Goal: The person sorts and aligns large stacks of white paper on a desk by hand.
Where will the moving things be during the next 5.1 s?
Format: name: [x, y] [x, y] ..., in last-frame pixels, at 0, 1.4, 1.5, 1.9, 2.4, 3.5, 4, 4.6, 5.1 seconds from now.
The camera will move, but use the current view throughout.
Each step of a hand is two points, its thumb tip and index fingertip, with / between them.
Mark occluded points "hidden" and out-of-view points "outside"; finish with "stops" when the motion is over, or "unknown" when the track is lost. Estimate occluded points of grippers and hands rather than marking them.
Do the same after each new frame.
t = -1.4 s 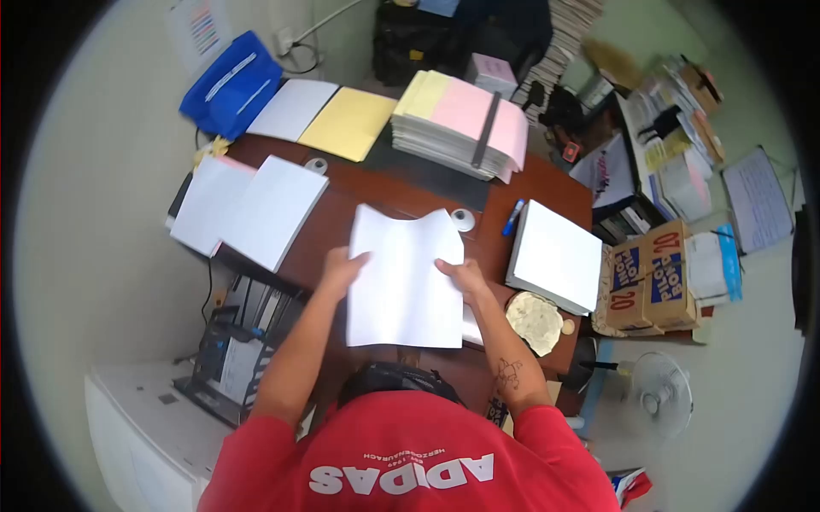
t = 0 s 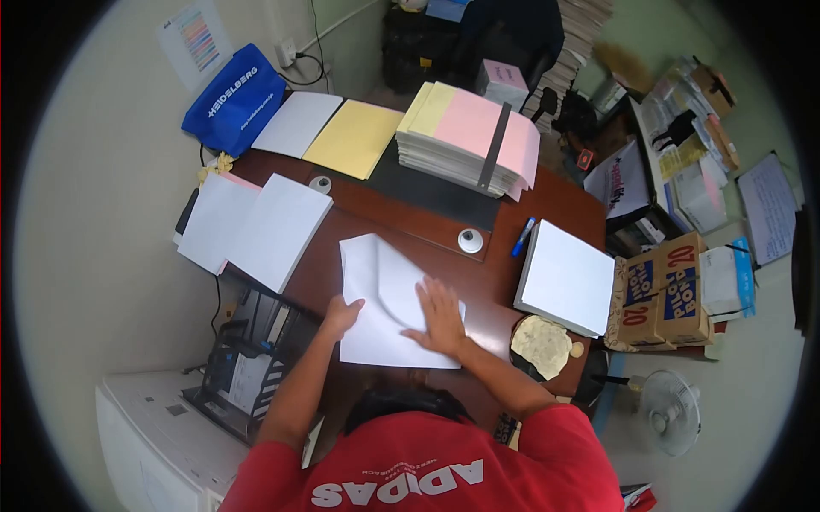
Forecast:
stack of white paper: [395, 307] [420, 298] [422, 297] [404, 298] [383, 291] [385, 288] [398, 290] [399, 287] [396, 283]
left hand: [361, 301]/[357, 298] [409, 286]/[409, 243] [412, 301]/[419, 250] [353, 283]/[358, 286] [379, 314]/[359, 301] [301, 270]/[336, 260] [387, 277]/[363, 258] [391, 273]/[366, 249] [404, 297]/[371, 261]
right hand: [413, 325]/[422, 285] [449, 301]/[453, 296] [449, 293]/[452, 290] [448, 290]/[452, 290] [375, 276]/[422, 259] [423, 283]/[422, 284] [421, 296]/[433, 292] [400, 298]/[429, 257] [399, 308]/[421, 268]

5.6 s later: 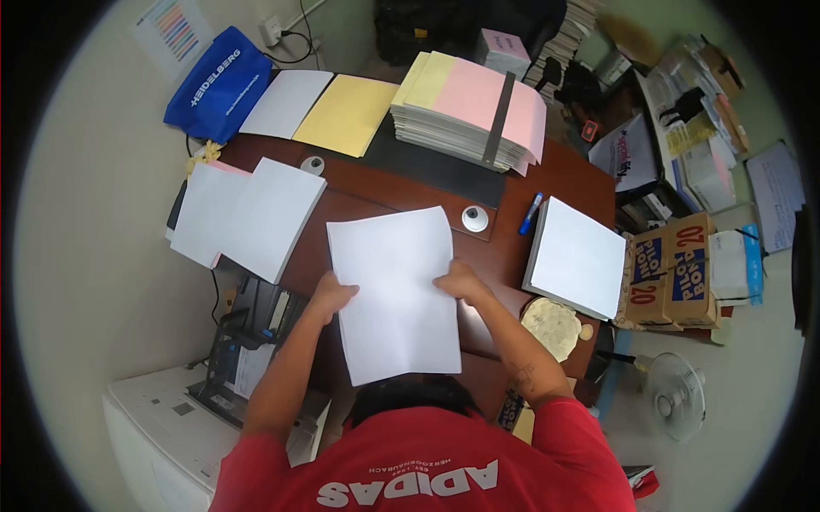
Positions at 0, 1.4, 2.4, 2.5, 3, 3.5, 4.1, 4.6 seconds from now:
stack of white paper: [396, 293] [400, 273] [395, 284] [391, 286] [381, 295] [387, 291] [390, 291] [388, 265]
left hand: [357, 286]/[346, 275] [360, 282]/[348, 269] [352, 275]/[354, 276] [336, 272]/[343, 272] [335, 277]/[320, 276] [343, 279]/[337, 283] [353, 268]/[344, 273] [329, 259]/[334, 253]
right hand: [436, 281]/[447, 269] [438, 271]/[439, 270] [420, 264]/[416, 258] [430, 272]/[425, 264] [417, 285]/[434, 282] [429, 287]/[436, 288] [429, 288]/[438, 284] [439, 270]/[439, 263]

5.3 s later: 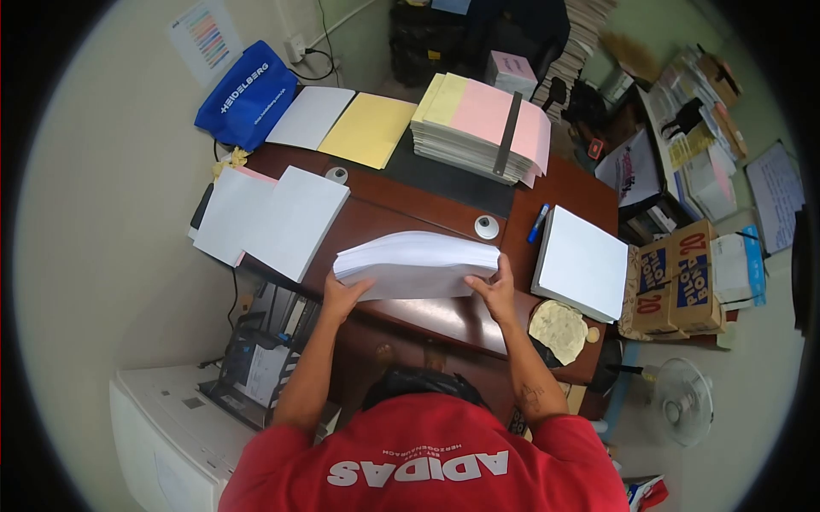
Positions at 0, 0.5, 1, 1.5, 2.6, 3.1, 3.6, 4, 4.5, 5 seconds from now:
stack of white paper: [416, 266] [417, 273] [401, 294] [397, 301] [398, 283] [410, 287] [408, 288] [414, 292] [411, 289] [417, 249]
left hand: [375, 279]/[367, 263] [379, 283]/[369, 265] [370, 313]/[366, 309] [366, 317]/[362, 311] [357, 310]/[357, 312] [360, 322]/[348, 308] [370, 302]/[354, 291] [376, 282]/[363, 276] [372, 280]/[360, 280] [356, 269]/[356, 253]
right hand: [463, 276]/[477, 252] [454, 283]/[466, 263] [364, 319]/[367, 277] [430, 250]/[445, 216] [437, 306]/[437, 304] [449, 287]/[440, 297] [444, 285]/[445, 288] [454, 277]/[458, 270] [444, 288]/[448, 282] [469, 278]/[468, 268]

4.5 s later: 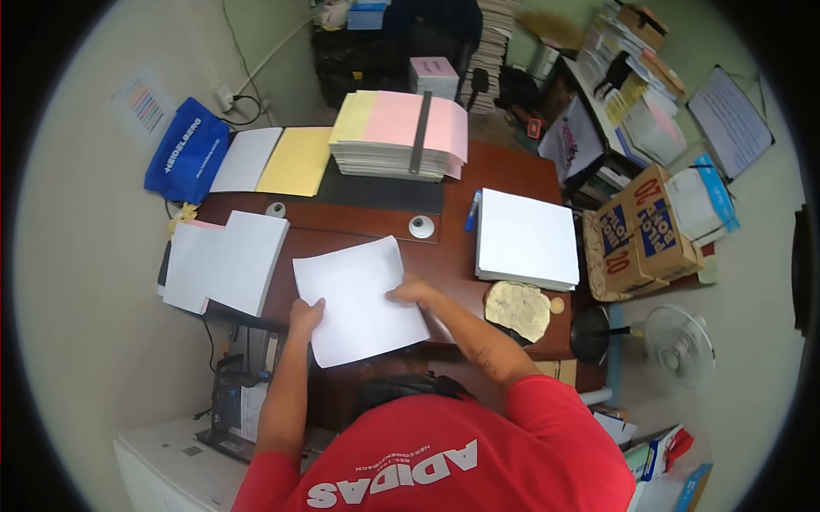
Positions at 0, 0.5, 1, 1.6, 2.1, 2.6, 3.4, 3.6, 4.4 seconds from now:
stack of white paper: [359, 301] [344, 260] [353, 279] [335, 288] [344, 292] [357, 303] [355, 299] [353, 304] [343, 305]
left hand: [321, 300]/[312, 302] [294, 290]/[293, 276] [324, 302]/[313, 284] [313, 310]/[308, 302] [301, 321]/[322, 318] [331, 321]/[312, 315] [333, 304]/[332, 307] [331, 318]/[323, 318] [318, 311]/[317, 309]
right hand: [387, 293]/[392, 286] [398, 276]/[397, 267] [391, 281]/[397, 255] [354, 240]/[370, 222] [363, 314]/[366, 317] [374, 296]/[378, 305] [387, 306]/[395, 294] [379, 313]/[389, 309] [357, 307]/[358, 304]

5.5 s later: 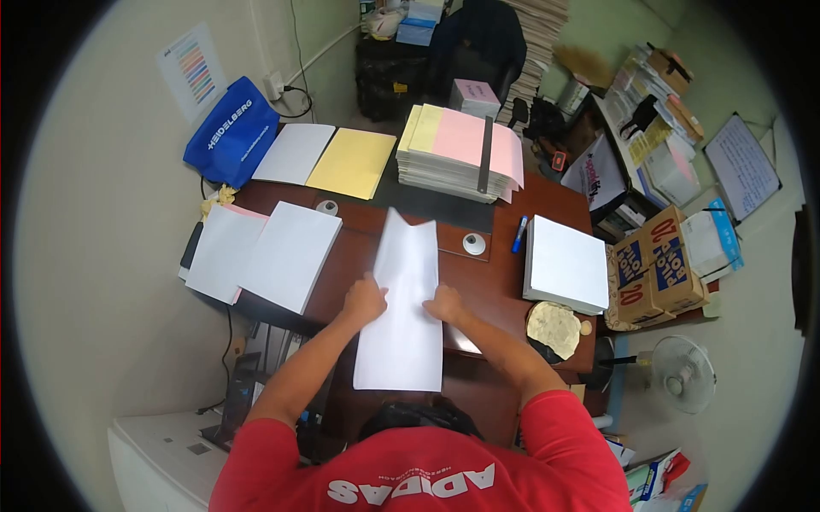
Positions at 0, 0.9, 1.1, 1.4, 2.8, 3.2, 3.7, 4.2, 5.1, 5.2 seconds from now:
stack of white paper: [402, 303] [399, 308] [403, 305] [402, 311] [395, 285] [400, 263] [404, 274] [402, 283] [405, 298] [401, 302]
left hand: [385, 293]/[370, 284] [373, 290]/[366, 295] [380, 297]/[372, 284] [367, 306]/[366, 282] [361, 300]/[363, 298] [372, 282]/[360, 262] [381, 285]/[372, 265] [383, 294]/[375, 287] [392, 313]/[383, 318] [385, 320]/[378, 330]
right hand: [430, 301]/[439, 291] [421, 292]/[428, 294] [423, 294]/[433, 298] [425, 295]/[431, 295] [426, 305]/[425, 301] [426, 293]/[432, 277] [426, 281]/[438, 266] [425, 278]/[428, 273] [433, 314]/[441, 304] [436, 319]/[446, 309]

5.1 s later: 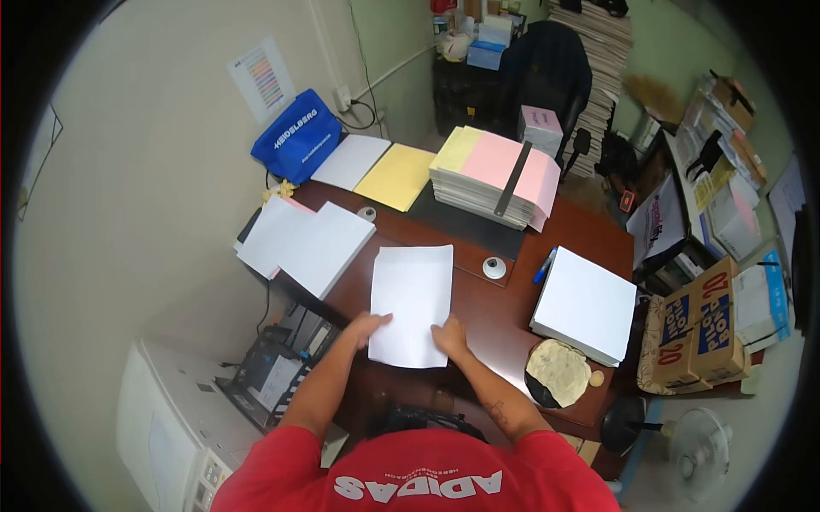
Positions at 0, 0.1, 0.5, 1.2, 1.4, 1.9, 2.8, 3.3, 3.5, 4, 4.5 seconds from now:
stack of white paper: [411, 305] [405, 307] [405, 312] [395, 316] [396, 308] [397, 270] [400, 288] [390, 307] [405, 310] [402, 312] [404, 318]
left hand: [393, 315]/[389, 319] [386, 320]/[382, 329] [379, 324]/[364, 318] [370, 318]/[368, 326] [381, 309]/[373, 309] [369, 293]/[367, 277] [376, 300]/[372, 284] [346, 294]/[370, 305] [370, 328]/[379, 331] [381, 342]/[369, 336] [388, 318]/[382, 315]
right hand: [433, 326]/[446, 318] [430, 330]/[445, 323] [429, 350]/[440, 342] [414, 330]/[414, 326] [404, 322]/[420, 314] [419, 307]/[431, 292] [418, 301]/[427, 287] [424, 325]/[414, 311] [452, 327]/[455, 315] [420, 348]/[434, 339] [431, 342]/[443, 329]

